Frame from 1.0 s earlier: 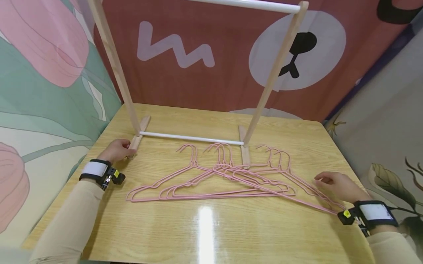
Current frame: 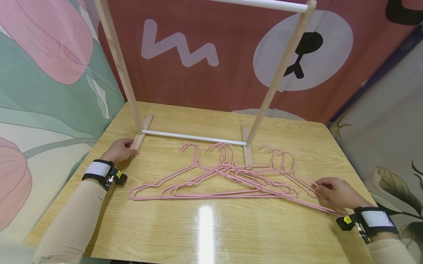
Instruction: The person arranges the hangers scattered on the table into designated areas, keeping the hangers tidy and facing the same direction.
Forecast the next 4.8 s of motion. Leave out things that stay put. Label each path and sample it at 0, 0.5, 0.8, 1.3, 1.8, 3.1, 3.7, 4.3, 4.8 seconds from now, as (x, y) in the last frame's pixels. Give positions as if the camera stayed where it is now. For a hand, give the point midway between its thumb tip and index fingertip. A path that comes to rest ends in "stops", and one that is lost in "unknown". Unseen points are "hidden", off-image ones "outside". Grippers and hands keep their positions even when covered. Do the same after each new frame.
pink wire hanger: (290, 183) (293, 182) (296, 178) (297, 179) (302, 182) (315, 179) (305, 159) (277, 152) (266, 127)
right hand: (318, 188) (321, 185) (322, 185) (325, 188) (333, 193) (349, 190) (333, 174) (309, 168) (295, 152)

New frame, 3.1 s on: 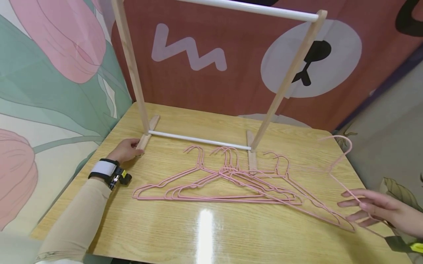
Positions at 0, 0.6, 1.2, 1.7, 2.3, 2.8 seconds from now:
pink wire hanger: (323, 186) (312, 165) (289, 158) (279, 132) (255, 95) (228, 63)
right hand: (355, 199) (339, 182) (315, 175) (302, 157) (266, 113) (236, 80)

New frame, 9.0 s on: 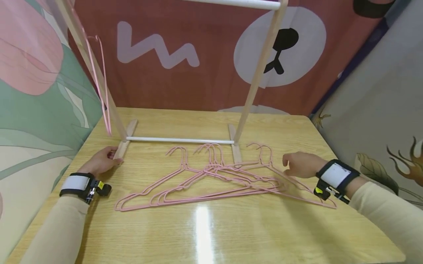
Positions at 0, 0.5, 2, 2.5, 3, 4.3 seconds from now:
pink wire hanger: (270, 177) (270, 177) hidden (271, 175) (275, 172) (278, 163)
right hand: (287, 172) (307, 186) unknown

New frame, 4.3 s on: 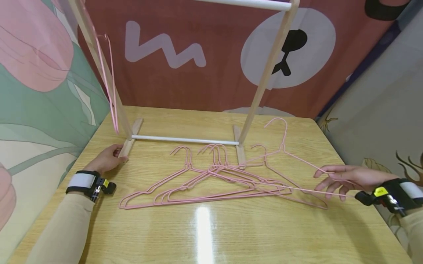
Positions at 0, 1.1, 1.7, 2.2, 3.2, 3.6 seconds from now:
pink wire hanger: (283, 166) (286, 160) (279, 149) (255, 140) (218, 85) hidden
right hand: (326, 178) (330, 171) (320, 166) (294, 162) (246, 127) unknown

